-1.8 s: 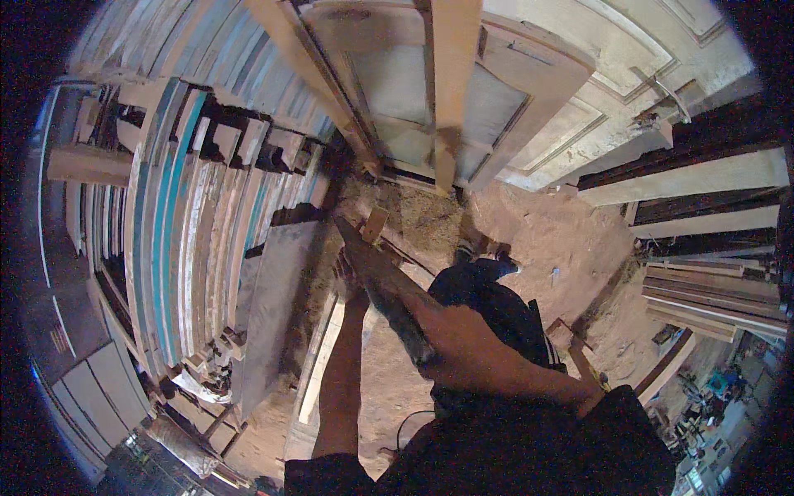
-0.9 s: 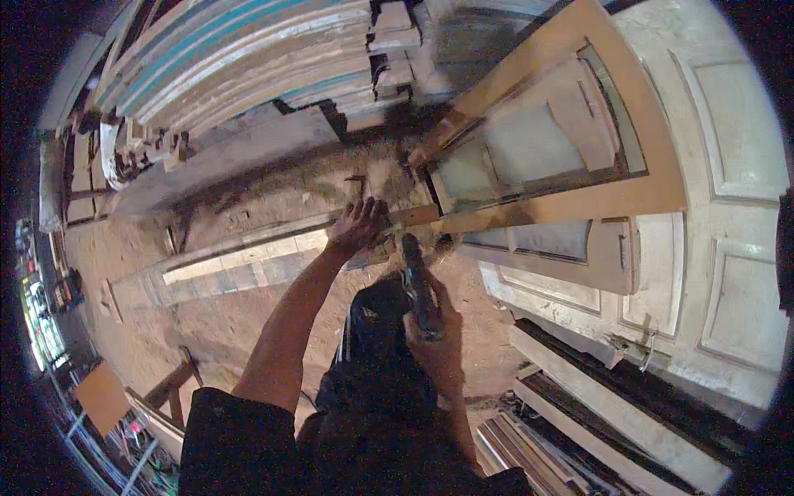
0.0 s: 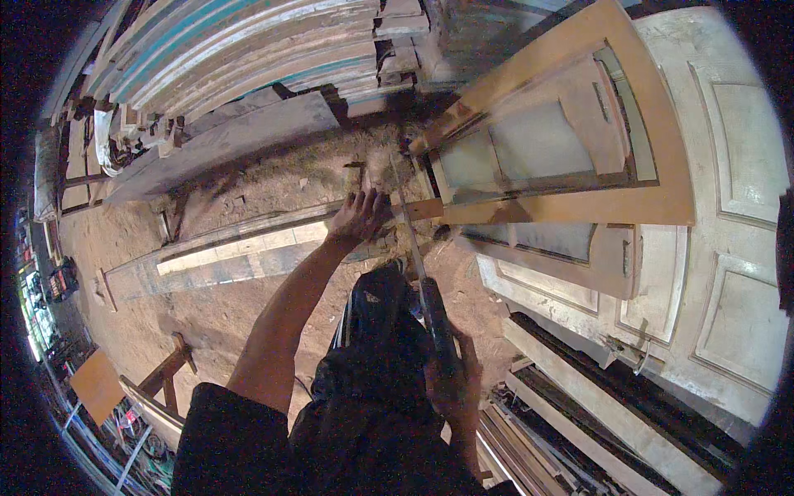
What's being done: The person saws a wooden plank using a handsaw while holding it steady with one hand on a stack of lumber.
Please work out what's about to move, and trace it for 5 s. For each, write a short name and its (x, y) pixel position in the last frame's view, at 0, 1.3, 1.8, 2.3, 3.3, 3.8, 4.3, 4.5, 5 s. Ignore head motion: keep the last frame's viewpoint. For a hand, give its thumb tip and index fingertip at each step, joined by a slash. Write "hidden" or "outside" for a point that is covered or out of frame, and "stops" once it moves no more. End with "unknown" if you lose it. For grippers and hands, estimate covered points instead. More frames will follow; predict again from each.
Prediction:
handsaw with black handle: (424, 279) (421, 322) (429, 316) (420, 272) (414, 238) (416, 281) (424, 279) (411, 249) (412, 263)
left hand: (376, 224)/(381, 195) (378, 221)/(379, 193) (386, 217)/(391, 189) (386, 224)/(386, 191) (393, 221)/(390, 190) (378, 215)/(380, 191) (394, 221)/(388, 187) (385, 216)/(381, 184) (384, 216)/(384, 189)
right hand: (429, 355)/(447, 325) (422, 398)/(448, 369) (426, 392)/(447, 362) (422, 352)/(436, 324) (417, 313)/(431, 285) (422, 370)/(435, 338) (421, 372)/(440, 339) (410, 324)/(429, 296) (411, 350)/(431, 317)

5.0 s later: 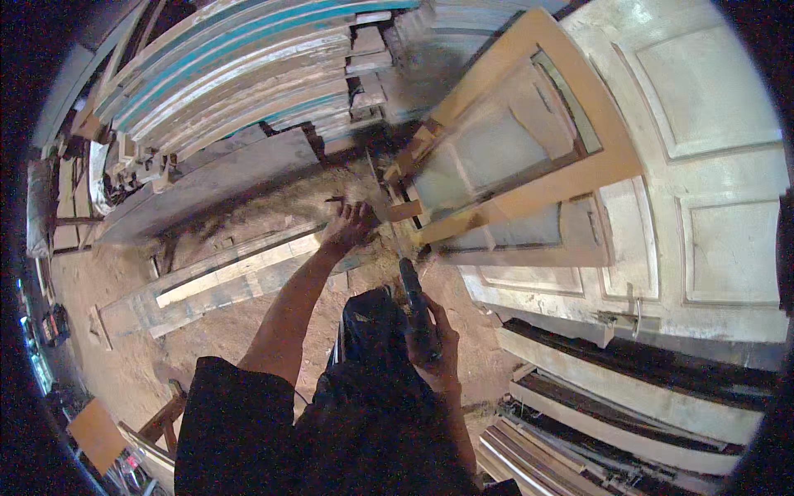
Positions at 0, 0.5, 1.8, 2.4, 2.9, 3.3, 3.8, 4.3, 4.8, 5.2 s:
handsaw with black handle: (402, 252) (410, 267) (406, 256) (399, 242) (411, 257) (405, 237) (390, 229) (405, 231) (385, 201) (393, 215)
right hand: (411, 333)/(425, 299) (418, 344)/(431, 309) (423, 333)/(430, 301) (415, 312)/(423, 280) (419, 325)/(433, 292) (407, 296)/(432, 257) (398, 300)/(414, 262) (417, 296)/(428, 270) (400, 269)/(406, 245) (406, 274)/(416, 242)

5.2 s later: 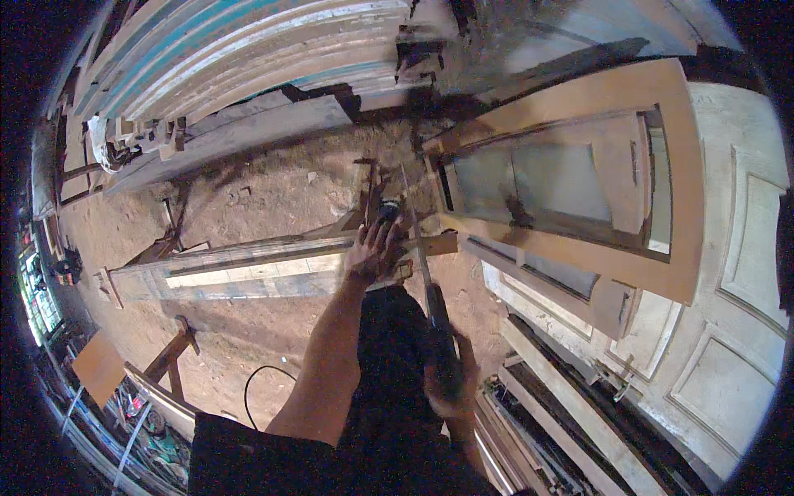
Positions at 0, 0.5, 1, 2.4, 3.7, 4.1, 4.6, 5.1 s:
handsaw with black handle: (429, 280) (424, 259) (424, 246) (430, 308) (430, 304) (431, 315) (433, 306) (425, 265)
left hand: (397, 255)/(395, 222) (400, 263)/(387, 224) (407, 265)/(393, 222) (400, 260)/(392, 226) (381, 252)/(379, 230) (375, 238)/(372, 221) (381, 246)/(379, 225) (388, 244)/(387, 224)
right hand: (431, 352)/(448, 321) (430, 340)/(446, 305) (425, 319)/(437, 284) (426, 370)/(446, 338) (408, 381)/(438, 338) (411, 387)/(444, 344) (410, 386)/(443, 346) (411, 339)/(438, 304)

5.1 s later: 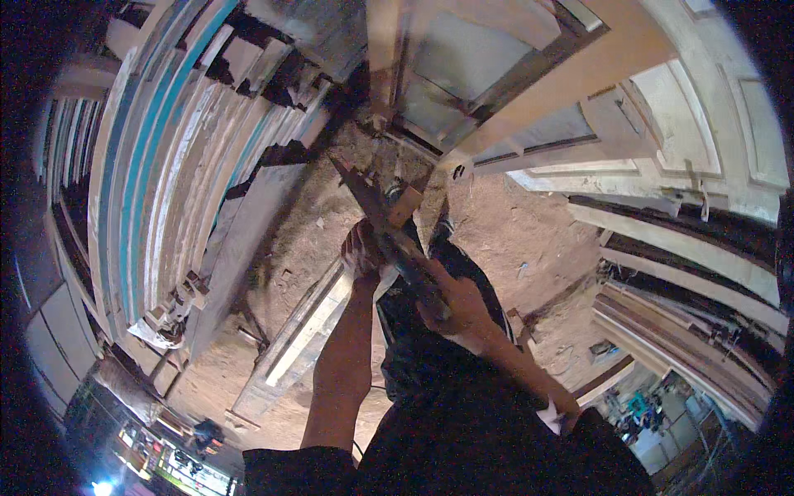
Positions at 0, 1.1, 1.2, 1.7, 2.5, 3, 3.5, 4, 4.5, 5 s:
handsaw with black handle: (390, 238) (402, 237) (404, 235) (435, 279) (438, 286) (401, 251) (405, 254) (435, 284) (401, 247) (462, 274)
left hand: (381, 235)/(366, 221) (408, 241)/(375, 214) (407, 239)/(372, 215) (417, 242)/(375, 213) (397, 241)/(373, 221) (387, 238)/(369, 216) (388, 234)/(366, 217) (389, 239)/(365, 214) (392, 231)/(368, 211) (381, 241)/(367, 225)
right hand: (427, 307)/(427, 261) (447, 303)/(445, 269) (453, 302)/(449, 268) (470, 343)/(472, 300) (476, 339)/(472, 302) (457, 314)/(452, 281) (447, 305)/(442, 272) (456, 323)/(451, 297) (442, 313)/(437, 275) (506, 341)/(508, 306)

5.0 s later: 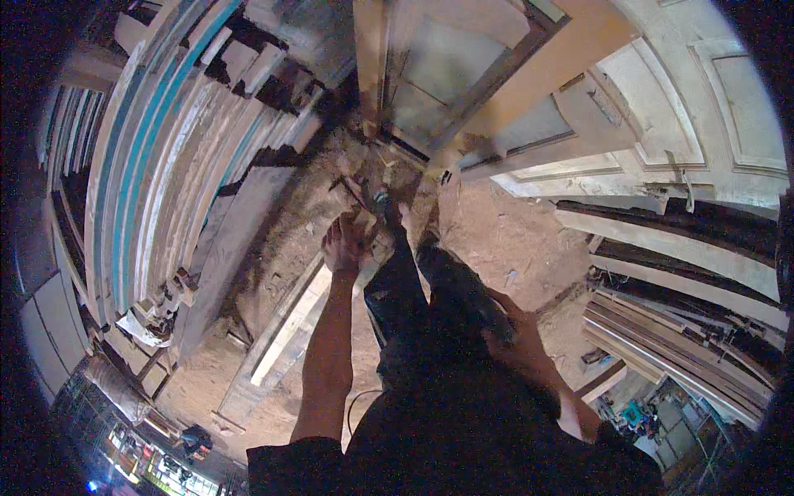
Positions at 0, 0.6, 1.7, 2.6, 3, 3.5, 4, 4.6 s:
handsaw with black handle: (440, 263) (481, 258) (451, 311) (369, 290) (374, 266) (373, 259) (355, 347) (380, 419)
small wooden block offcut: (390, 199) (390, 199) (390, 199) (390, 199) (338, 264) (338, 260) (372, 355) (396, 467)
left hand: (367, 237)/(353, 221) (368, 228)/(349, 209) (381, 351)/(379, 351) (381, 286)/(380, 285) (346, 271)/(343, 270) (344, 271)/(340, 272) (380, 343)/(381, 339) (403, 403)/(401, 405)
right hand: (486, 332)/(488, 296) (497, 311)/(502, 275) (475, 330)/(472, 315) (394, 296)/(394, 294) (409, 284)/(410, 283) (408, 276)/(407, 274) (378, 351)/(365, 343) (399, 412)/(380, 414)

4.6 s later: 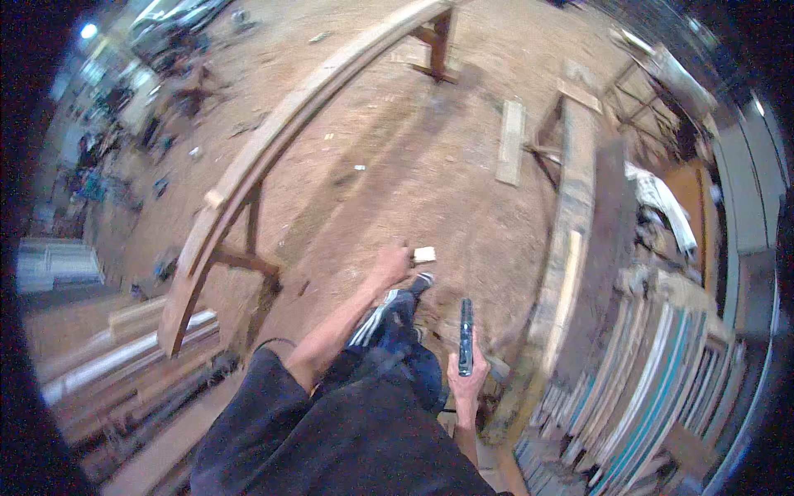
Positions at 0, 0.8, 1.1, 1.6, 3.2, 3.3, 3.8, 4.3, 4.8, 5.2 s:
handsaw with black handle: (466, 316) (436, 321) (390, 286) (323, 268) (330, 288) (328, 288) (347, 323) (409, 397) (471, 472) (466, 489)
small wooden block offcut: (424, 255) (273, 275) (234, 255) (231, 230) (227, 210) (227, 210) (208, 210) (208, 210) hidden hidden
left hand: (411, 268)/(409, 259) (278, 282)/(279, 284) (232, 261)/(236, 258) (227, 231)/(232, 230) (223, 217)/(210, 206) (223, 217)/(210, 206) (270, 273)/(268, 272) (346, 286)/(344, 286) (414, 301)/(415, 295) (491, 351)/(498, 346)
right hand: (457, 353)/(471, 330) (447, 362)/(453, 347) (404, 327)/(426, 323) (334, 310)/(343, 303) (330, 325)/(345, 321) (328, 326)/(343, 322) (350, 363)/(371, 364) (398, 432)/(410, 425) outside outside

